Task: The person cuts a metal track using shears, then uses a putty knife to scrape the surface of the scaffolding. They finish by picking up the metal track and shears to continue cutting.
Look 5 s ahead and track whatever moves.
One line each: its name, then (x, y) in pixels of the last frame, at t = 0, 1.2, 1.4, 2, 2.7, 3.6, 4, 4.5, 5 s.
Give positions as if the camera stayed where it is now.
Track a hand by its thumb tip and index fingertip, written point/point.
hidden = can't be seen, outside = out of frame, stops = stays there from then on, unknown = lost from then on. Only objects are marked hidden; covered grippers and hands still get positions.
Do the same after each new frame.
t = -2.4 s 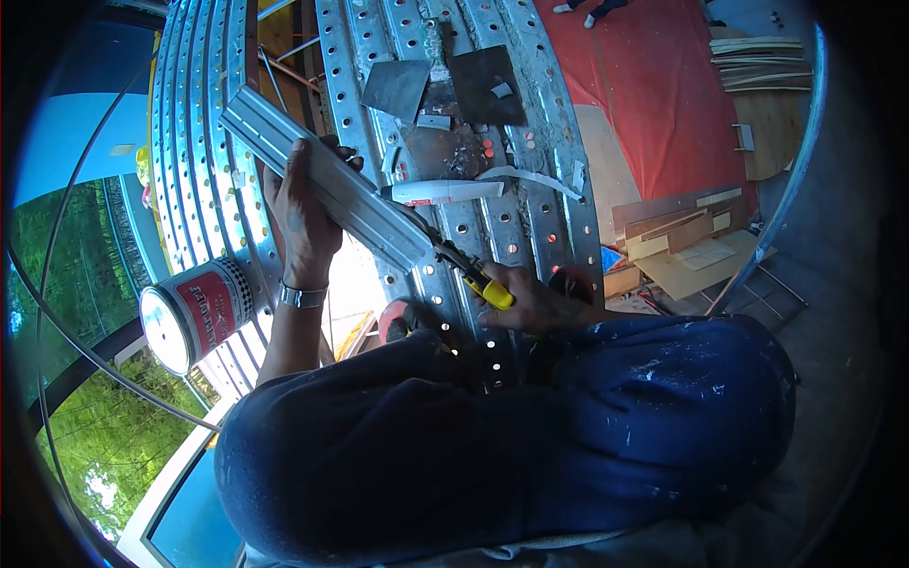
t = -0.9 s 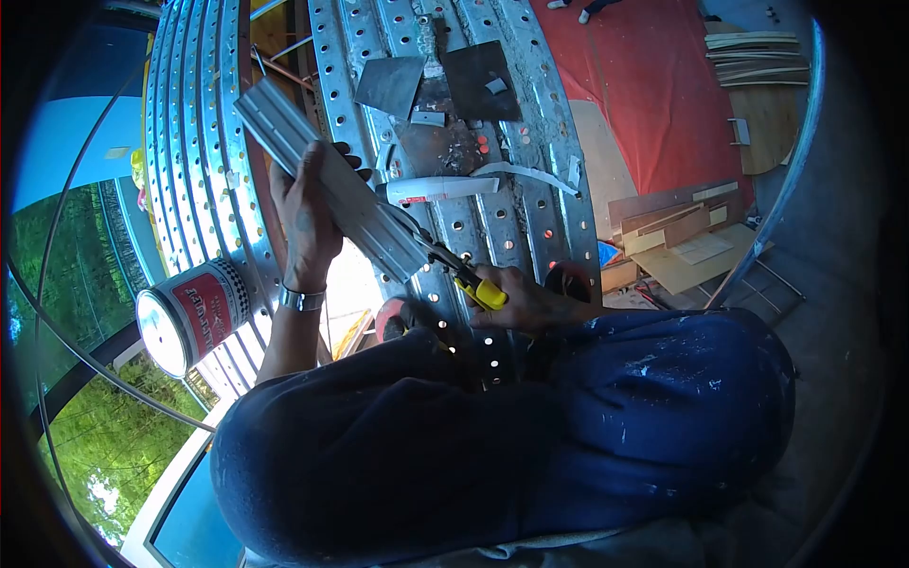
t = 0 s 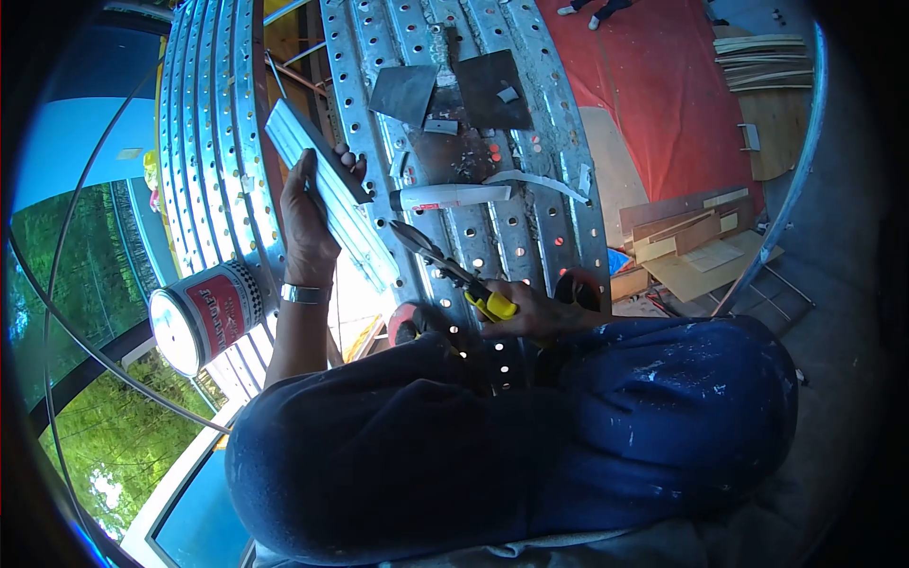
grey metal track piece: (334, 197) (341, 175) (310, 179) (326, 164) (411, 179) (416, 239) (408, 209) (426, 213) (429, 226)
yellow-handled metal shears: (457, 274) (473, 248) (485, 252) (494, 228) (559, 151) (541, 131) (531, 178) (502, 226) (497, 225)
left hand: (303, 150)/(336, 148) (325, 157)/(333, 141) (293, 162)/(293, 147) (315, 168)/(305, 153) (403, 186)/(406, 175) (438, 265)/(440, 227) (444, 223)/(401, 175) (436, 205)/(418, 181) (427, 207)/(423, 182)
right hand: (485, 335)/(491, 315) (483, 310)/(494, 294) (486, 304)/(491, 289) (488, 285)/(490, 270) (524, 211)/(506, 188) (533, 199)/(534, 169) (519, 243)/(511, 226) (496, 278)/(491, 261) (496, 282)/(489, 266)

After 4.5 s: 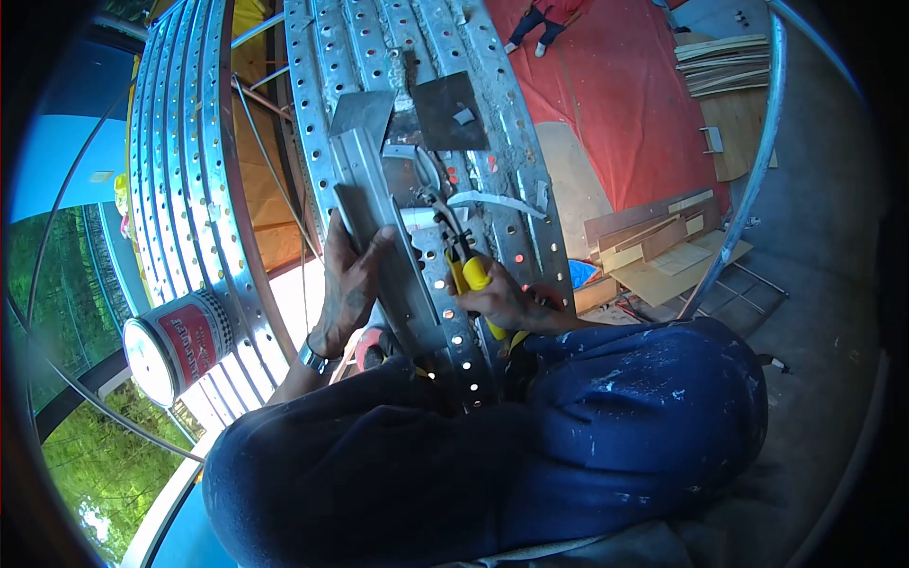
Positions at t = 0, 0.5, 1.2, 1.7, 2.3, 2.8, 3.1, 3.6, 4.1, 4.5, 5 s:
grey metal track piece: (384, 239) (386, 252) (378, 245) (371, 237) (399, 288) (401, 320) (408, 270) (405, 252) (316, 225) (278, 217) (275, 218)
yellow-handled metal shears: (460, 247) (455, 247) (457, 248) (462, 238) (445, 225) (424, 261) (450, 232) (442, 225) (466, 212) (450, 275) (444, 288)
left hand: (392, 231)/(375, 207) (384, 233)/(380, 209) (382, 220)/(397, 239) (385, 235)/(386, 211) (388, 290)/(383, 288) (421, 323)/(399, 294) (384, 230)/(344, 188) (383, 211)/(399, 209) (260, 182)/(294, 184) (205, 197)/(225, 185) (206, 199)/(224, 188)
right hand: (457, 299)/(451, 282) (456, 302)/(449, 287) (457, 304)/(452, 285) (461, 295)/(457, 282) (460, 277)/(463, 230) (449, 333)/(445, 310) (450, 299)/(442, 279) (447, 292)/(450, 276) (465, 285)/(454, 265) (479, 332)/(462, 309) (483, 341)/(468, 316)

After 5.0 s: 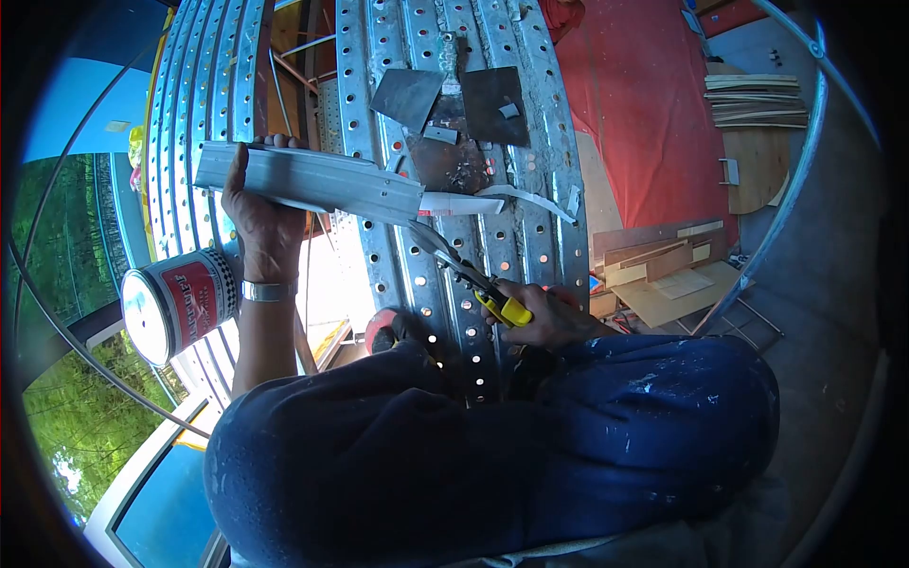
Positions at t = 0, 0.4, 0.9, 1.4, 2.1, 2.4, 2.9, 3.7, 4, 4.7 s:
left hand: (240, 148)/(260, 140) (245, 148)/(263, 142) (245, 154)/(265, 150) (247, 165)/(266, 161) (249, 168)/(267, 161) (249, 167)/(267, 161) (257, 166)/(274, 160) (257, 164)/(276, 154) (257, 161)/(275, 158) (257, 157)/(274, 154)
right hand: (506, 336)/(492, 309) (504, 334)/(492, 307) (495, 337)/(482, 312) (494, 333)/(483, 313) (494, 338)/(473, 310) (492, 336)/(472, 310) (492, 331)/(472, 306) (493, 332)/(478, 309) (493, 331)/(484, 311) (499, 329)/(492, 313)

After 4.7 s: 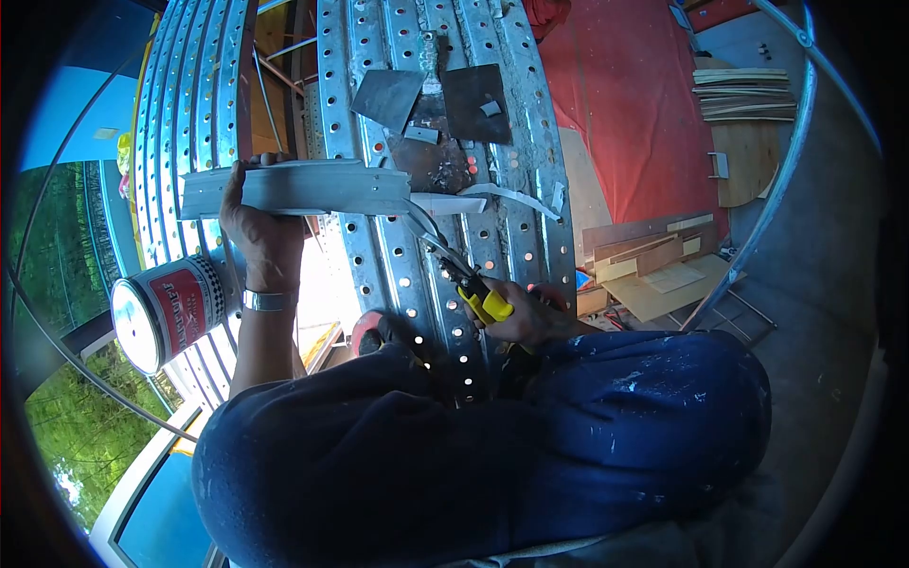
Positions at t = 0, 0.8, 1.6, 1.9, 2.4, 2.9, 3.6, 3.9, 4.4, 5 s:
grey metal track piece: (297, 189) (293, 188) (298, 193) (298, 192) (304, 196) (306, 199) (314, 199) (311, 196) (320, 200) (322, 203)
yellow-handled metal shears: (464, 275) (459, 277) (462, 288) (457, 289) (454, 295) (452, 300) (453, 303) (451, 300) (449, 313) (450, 314)
left hand: (237, 164)/(254, 160) (240, 155)/(254, 154) (252, 154)/(264, 155) (256, 151)/(267, 150) (267, 151)/(281, 154) (274, 147)/(290, 152) (287, 146)/(305, 154) (286, 142)/(300, 152) (304, 148)/(314, 155) (308, 148)/(322, 156)
right hand: (483, 330)/(475, 313) (487, 331)/(479, 318) (491, 343)/(478, 323) (484, 346)/(473, 327) (482, 352)/(471, 327) (476, 353)/(474, 337) (479, 362)/(471, 340) (483, 357)/(476, 335) (495, 369)/(483, 339) (489, 371)/(473, 346)

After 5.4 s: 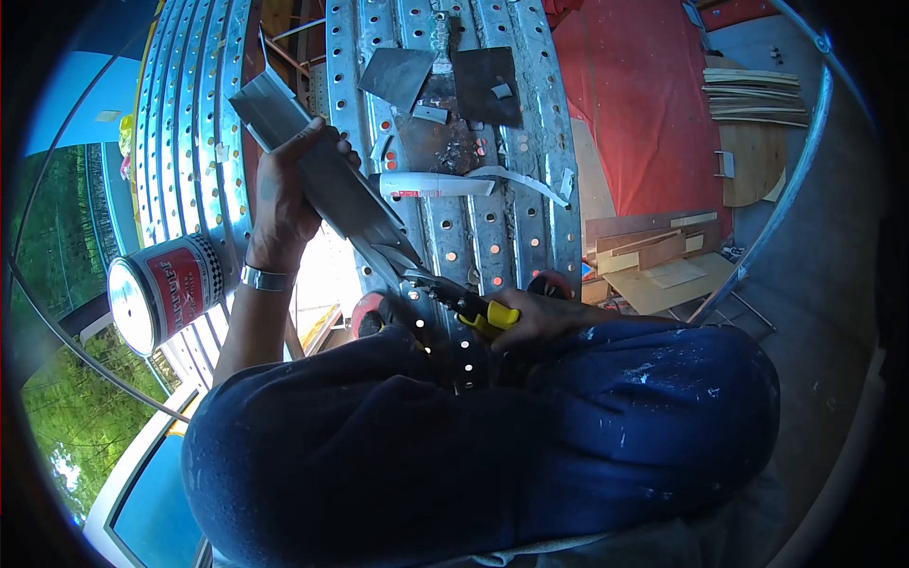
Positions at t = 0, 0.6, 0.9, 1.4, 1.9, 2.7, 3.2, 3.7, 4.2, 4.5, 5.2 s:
grey metal track piece: (327, 176) (335, 185) (330, 180) (341, 181) (340, 182) (363, 189) (303, 151) (382, 179) (392, 180) (382, 180) (436, 169)
yellow-handled metal shears: (453, 295) (450, 304) (449, 300) (448, 304) (447, 303) (435, 309) (481, 259) (514, 158) (548, 151) (541, 148) (547, 140)
left hand: (319, 122)/(332, 132) (333, 136)/(344, 142) (334, 135)/(344, 143) (349, 135)/(357, 148) (349, 149)/(360, 150) (375, 153)/(380, 164) (258, 129)/(274, 121) (343, 140)/(344, 133) (376, 163)/(354, 136) (378, 165)/(348, 137) (420, 222)/(427, 140)
right hand: (493, 347)/(479, 332) (487, 362)/(477, 346) (488, 357)/(478, 337) (488, 359)/(474, 343) (490, 363)/(475, 347) (485, 359)/(471, 333) (500, 327)/(480, 304) (490, 230)/(488, 212) (505, 197)/(513, 190) (500, 200)/(508, 191) (515, 194)/(511, 172)

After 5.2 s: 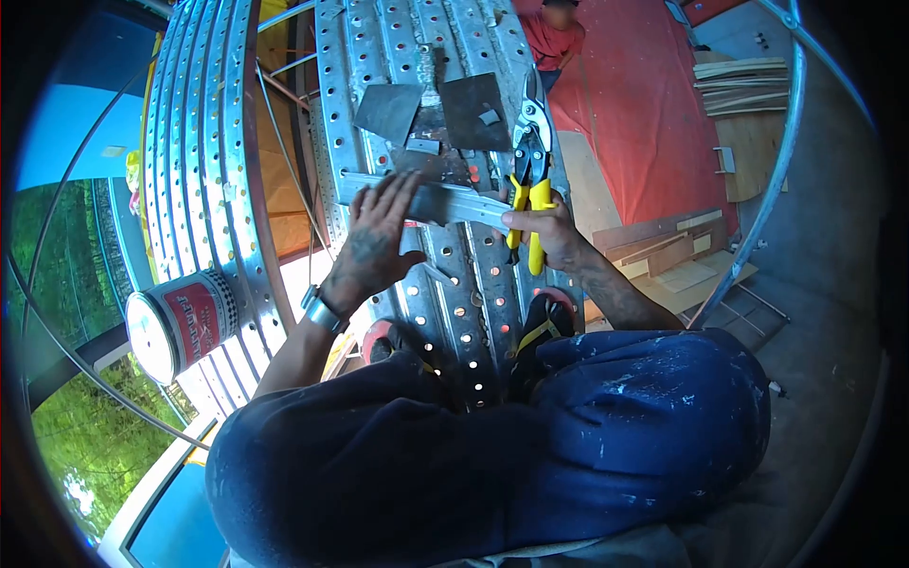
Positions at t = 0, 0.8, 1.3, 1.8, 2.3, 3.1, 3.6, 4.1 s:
grey metal track piece: (429, 200) (383, 214) (385, 220) (396, 240) (410, 253) (394, 235) stops
yellow-handled metal shears: (531, 163) (504, 207) (486, 226) (482, 198) (501, 185) (500, 211) (490, 222) (499, 216)
left hand: (418, 251)/(418, 175) (416, 243)/(368, 206) (433, 258)/(371, 207) (419, 239)/(387, 215) (440, 238)/(410, 217) (423, 253)/(409, 206) (430, 253)/(412, 210) (434, 250)/(394, 193)
right hand: (505, 218)/(500, 197) (495, 263)/(497, 254) (487, 282)/(491, 269) (502, 256)/(511, 227) (534, 218)/(557, 176) (502, 276)/(506, 244) (498, 282)/(500, 251) (498, 277)/(502, 255)

